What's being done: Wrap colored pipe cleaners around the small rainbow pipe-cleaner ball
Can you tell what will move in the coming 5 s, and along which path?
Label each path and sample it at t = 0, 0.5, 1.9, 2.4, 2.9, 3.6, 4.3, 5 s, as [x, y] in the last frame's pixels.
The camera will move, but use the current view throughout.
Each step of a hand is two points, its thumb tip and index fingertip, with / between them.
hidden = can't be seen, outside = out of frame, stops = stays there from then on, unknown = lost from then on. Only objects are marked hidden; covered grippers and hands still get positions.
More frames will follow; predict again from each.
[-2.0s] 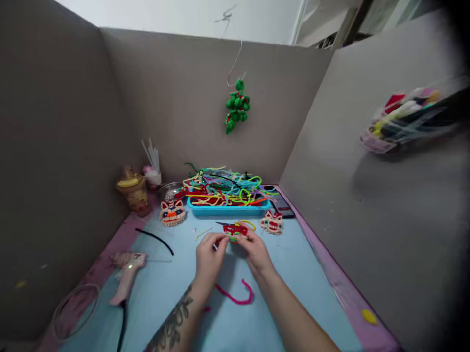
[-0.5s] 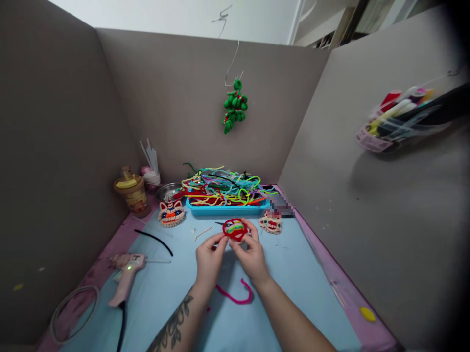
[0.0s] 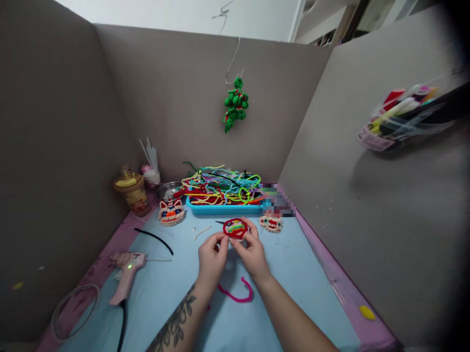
rainbow pipe-cleaner ball: [235, 229] [233, 229] [232, 235] [232, 233] [230, 237] stops
left hand: [227, 238]/[229, 238] [228, 236]/[218, 237] [222, 234]/[223, 238] [226, 236]/[227, 239] [224, 235]/[223, 243] [227, 237]/[228, 244] [229, 237]/[230, 242] [227, 235]/[228, 240]
right hand: [233, 239]/[230, 234] [233, 237]/[231, 233] [242, 228]/[237, 235] [239, 232]/[237, 239] [239, 231]/[234, 237] [234, 240]/[230, 243] [231, 242]/[227, 243] [227, 247]/[222, 244]

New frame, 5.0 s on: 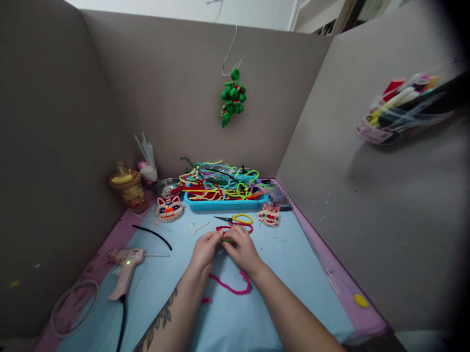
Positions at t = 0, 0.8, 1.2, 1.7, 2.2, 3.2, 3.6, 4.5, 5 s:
rainbow pipe-cleaner ball: [226, 236] [228, 237] [228, 238] [229, 242] [232, 241] [226, 232] [226, 232] [224, 229] [226, 226]
left hand: [225, 230]/[226, 235] [229, 238]/[230, 240] [229, 241]/[227, 245] [229, 242]/[227, 246] [227, 234]/[227, 237] [225, 234]/[220, 232] [225, 235]/[222, 234] stops
right hand: [225, 242]/[220, 239] [231, 232]/[231, 236] [231, 234]/[230, 239] [230, 235]/[230, 240] [233, 232]/[234, 236] [230, 235]/[228, 236] [230, 235]/[226, 237] [228, 236]/[221, 232] [230, 234]/[229, 235]

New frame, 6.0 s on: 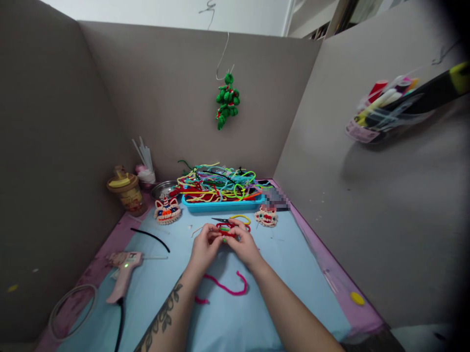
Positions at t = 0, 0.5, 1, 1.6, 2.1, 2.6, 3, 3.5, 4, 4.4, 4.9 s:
rainbow pipe-cleaner ball: [225, 232] [226, 234] [227, 236] [223, 230] [223, 233] [223, 233] [222, 236] [222, 237] [227, 225] [233, 220] [226, 228]
left hand: [222, 237]/[218, 232] [224, 239]/[221, 233] [224, 241]/[225, 228] [218, 231]/[207, 225] [222, 231]/[208, 226] [219, 230]/[206, 226] [220, 231]/[208, 228] [221, 232]/[208, 228] [215, 232]/[212, 230] [219, 232]/[222, 229] [216, 229]/[220, 227]
right hand: [226, 236]/[227, 240] [226, 238]/[229, 243] [225, 241]/[227, 243] [237, 229]/[236, 220] [228, 231]/[229, 237] [231, 230]/[230, 229] [227, 236]/[225, 233] [227, 237]/[225, 235] [228, 235]/[228, 220] [240, 224]/[239, 217] [234, 225]/[229, 222]

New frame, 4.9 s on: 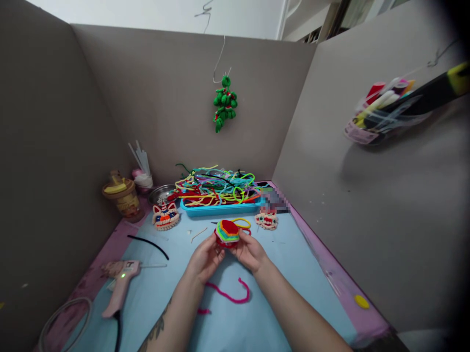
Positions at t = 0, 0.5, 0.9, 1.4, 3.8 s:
rainbow pipe-cleaner ball: [227, 233] [222, 230] [221, 230] [218, 233] [198, 227]
pink hot glue gun: [121, 281] [121, 281] [121, 281] [121, 281] [230, 252]
left hand: [217, 234]/[220, 232] [215, 235]/[216, 231] [222, 240]/[220, 232] [211, 233]/[212, 228] [190, 230]/[189, 219]
right hand: [235, 229]/[230, 227] [234, 230]/[229, 228] [231, 236]/[233, 223] [232, 236]/[233, 221] [217, 259]/[217, 253]

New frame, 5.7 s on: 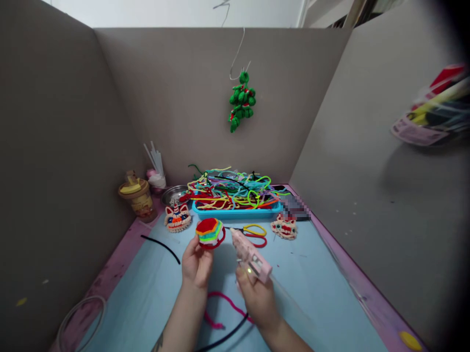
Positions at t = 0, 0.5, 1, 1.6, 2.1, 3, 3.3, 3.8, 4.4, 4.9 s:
rainbow pipe-cleaner ball: [210, 233] [206, 231] [217, 232] [235, 234] [238, 233] [241, 241] [240, 241] [239, 241] [240, 241] [235, 245]
pink hot glue gun: [251, 260] [125, 280] [120, 289] stops
left hand: [200, 236]/[198, 224] [192, 230]/[195, 223] unknown
right hand: [238, 266]/[234, 253] [98, 309]/[109, 302] [204, 256]/[209, 253] [244, 244]/[246, 251] [245, 244]/[248, 252] [241, 246]/[246, 255] [240, 246]/[246, 257] [239, 248]/[246, 258] [242, 246]/[247, 256] [250, 246]/[248, 248]

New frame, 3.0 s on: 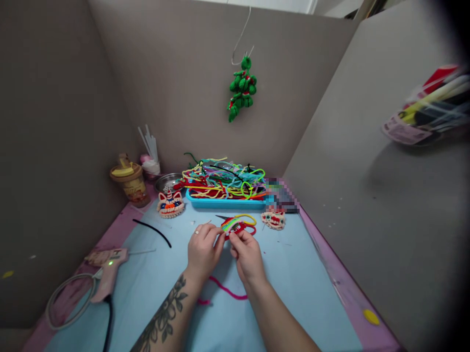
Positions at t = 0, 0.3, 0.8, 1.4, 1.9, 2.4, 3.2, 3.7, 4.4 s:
rainbow pipe-cleaner ball: [231, 228] [230, 227] [229, 228] [230, 228] [225, 231] [224, 224] [223, 224] [193, 212] [199, 229]
magenta pipe cleaner: [231, 293] [231, 293] [231, 293] [231, 293] [231, 293] [231, 293] [231, 293] [204, 332] [202, 283]
left hand: [223, 235]/[225, 234] [222, 234]/[223, 234] [222, 235]/[223, 236] [220, 232]/[222, 232] [215, 225]/[220, 223] [214, 227]/[217, 221] [215, 224]/[217, 220] [189, 214]/[189, 210] [191, 216]/[200, 213]
right hand: [231, 232]/[235, 241] [230, 232]/[235, 242] [229, 233]/[234, 243] [231, 232]/[236, 242] [239, 232]/[237, 234] [231, 230]/[230, 232] [229, 232]/[228, 235] [188, 317]/[181, 304] [210, 255]/[212, 253]

